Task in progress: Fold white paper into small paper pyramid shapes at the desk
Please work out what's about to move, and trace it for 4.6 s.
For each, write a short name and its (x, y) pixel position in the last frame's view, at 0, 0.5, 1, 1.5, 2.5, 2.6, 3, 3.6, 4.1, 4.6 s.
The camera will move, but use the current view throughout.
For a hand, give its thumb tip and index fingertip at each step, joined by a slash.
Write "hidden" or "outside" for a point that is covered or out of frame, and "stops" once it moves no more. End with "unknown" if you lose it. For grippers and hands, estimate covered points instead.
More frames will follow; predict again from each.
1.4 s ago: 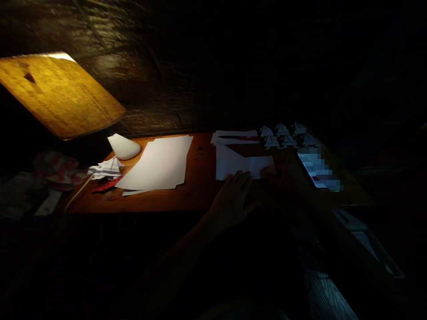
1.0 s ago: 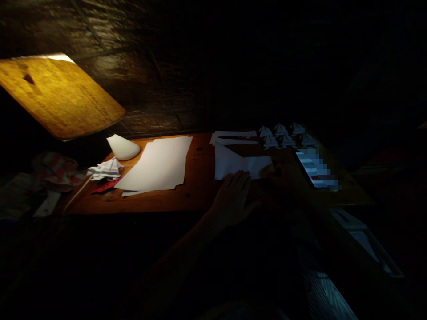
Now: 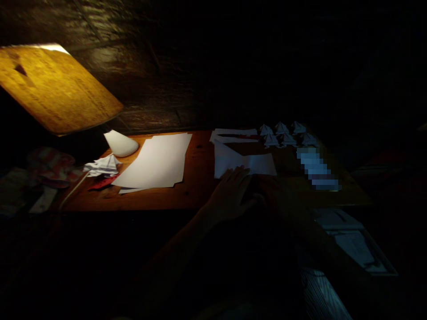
left hand: (257, 200)/(254, 177) (257, 201)/(252, 178) (257, 202)/(253, 178) (254, 199)/(252, 178) (239, 200)/(233, 181) (246, 204)/(239, 180) (232, 196)/(222, 180) (236, 196)/(225, 180) (252, 204)/(246, 186) (238, 195)/(229, 185)
right hand: (256, 193)/(251, 181) (265, 187)/(264, 178) (258, 193)/(257, 178) (258, 193)/(257, 179) (258, 193)/(256, 177) (258, 194)/(256, 177) (259, 193)/(256, 177) (258, 193)/(256, 177) (247, 194)/(241, 181) (265, 185)/(260, 175)

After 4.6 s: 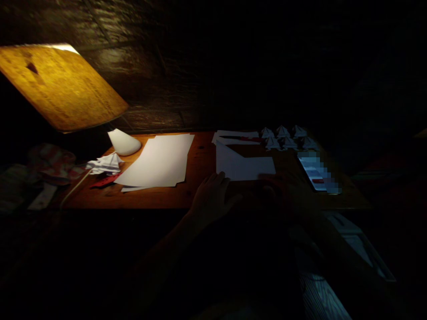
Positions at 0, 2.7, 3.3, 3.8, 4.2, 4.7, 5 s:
white paper sheet with creases: (244, 166) (249, 149) (248, 164) (242, 159) (241, 159) (240, 159) (238, 163)
left hand: (240, 196)/(231, 186) (202, 122)/(221, 132) (225, 144)/(221, 141) (220, 140)/(220, 141) unknown
right hand: (267, 187)/(262, 177) (255, 138)/(258, 134) (253, 137)/(258, 137) (256, 132)/(257, 135) (256, 131)/(258, 135) (254, 134)/(255, 135) (256, 138)/(259, 137)

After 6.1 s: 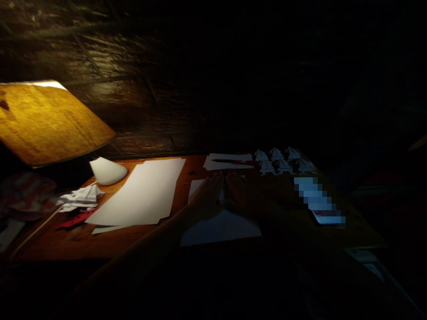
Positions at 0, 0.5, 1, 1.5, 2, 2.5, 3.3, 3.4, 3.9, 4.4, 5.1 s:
left hand: (224, 202)/(225, 179) (217, 205)/(219, 180) (217, 202)/(222, 179) (218, 196)/(223, 181) (218, 194)/(222, 182) (222, 190)/(222, 180) (221, 191)/(221, 179) (221, 192)/(221, 179) (221, 189)/(220, 181) (220, 189)/(221, 178) (216, 184)/(204, 181)
right hand: (219, 201)/(225, 178) (212, 205)/(222, 178) (213, 198)/(224, 177) (213, 194)/(223, 182) (216, 192)/(224, 180) (225, 186)/(225, 179) (224, 185)/(222, 179) (225, 185)/(223, 179) (223, 185)/(224, 180) (229, 181)/(231, 179) (243, 176)/(245, 177)

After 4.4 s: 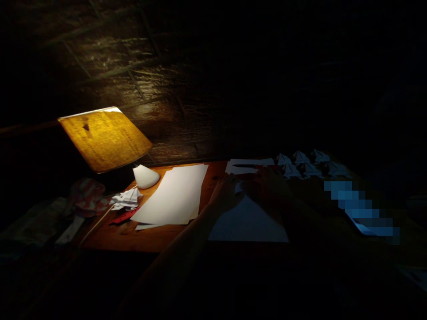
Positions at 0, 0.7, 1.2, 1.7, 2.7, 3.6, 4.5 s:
white paper sheet with creases: (247, 212) (247, 212) (247, 212) (247, 212) (247, 211) (250, 208) (233, 205)
red knife: (255, 166) (255, 166) (255, 166) (255, 166) (255, 166) (276, 163) (266, 234)
left hand: (243, 192)/(243, 182) (239, 188)/(227, 185) (239, 189)/(226, 183) (240, 188)/(224, 184) (236, 186)/(227, 177) (252, 208)/(240, 187) (233, 208)/(235, 193)
right hand: (253, 185)/(253, 183) (266, 179)/(268, 181) (268, 180)/(270, 183) (269, 180)/(271, 182) (274, 170)/(271, 162) (282, 165)/(279, 164) (310, 262)/(311, 242)

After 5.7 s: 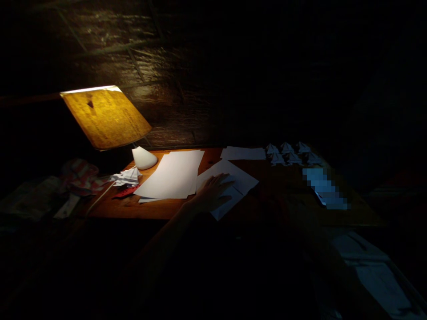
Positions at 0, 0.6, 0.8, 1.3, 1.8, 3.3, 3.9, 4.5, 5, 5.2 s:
left hand: (230, 198)/(235, 183) (233, 207)/(238, 189) (233, 207)/(238, 189) (233, 207)/(238, 189) (233, 193)/(233, 175) (231, 164)/(230, 170) (234, 183)/(235, 175) (230, 200)/(234, 184) (235, 191)/(231, 176) (240, 190)/(234, 173)
right hand: (273, 203)/(276, 207) (264, 197)/(264, 195) (265, 196)/(263, 194) (277, 189)/(276, 189) unknown

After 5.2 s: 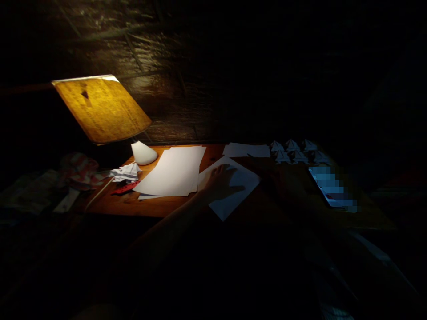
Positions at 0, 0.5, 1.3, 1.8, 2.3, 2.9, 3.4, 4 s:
white paper sheet with creases: (228, 185) (229, 188) (227, 193) stops
left hand: (243, 188)/(236, 170) (233, 172)/(233, 168) (232, 163)/(231, 169) (234, 168)/(233, 174) (227, 198)/(233, 186) stops
right hand: (273, 174)/(275, 175) (274, 172)/(275, 172) (284, 196)/(281, 192) (265, 187)/(265, 185) (252, 192)/(258, 188) (255, 190)/(259, 182) (256, 189)/(258, 188) (254, 183)/(259, 182)

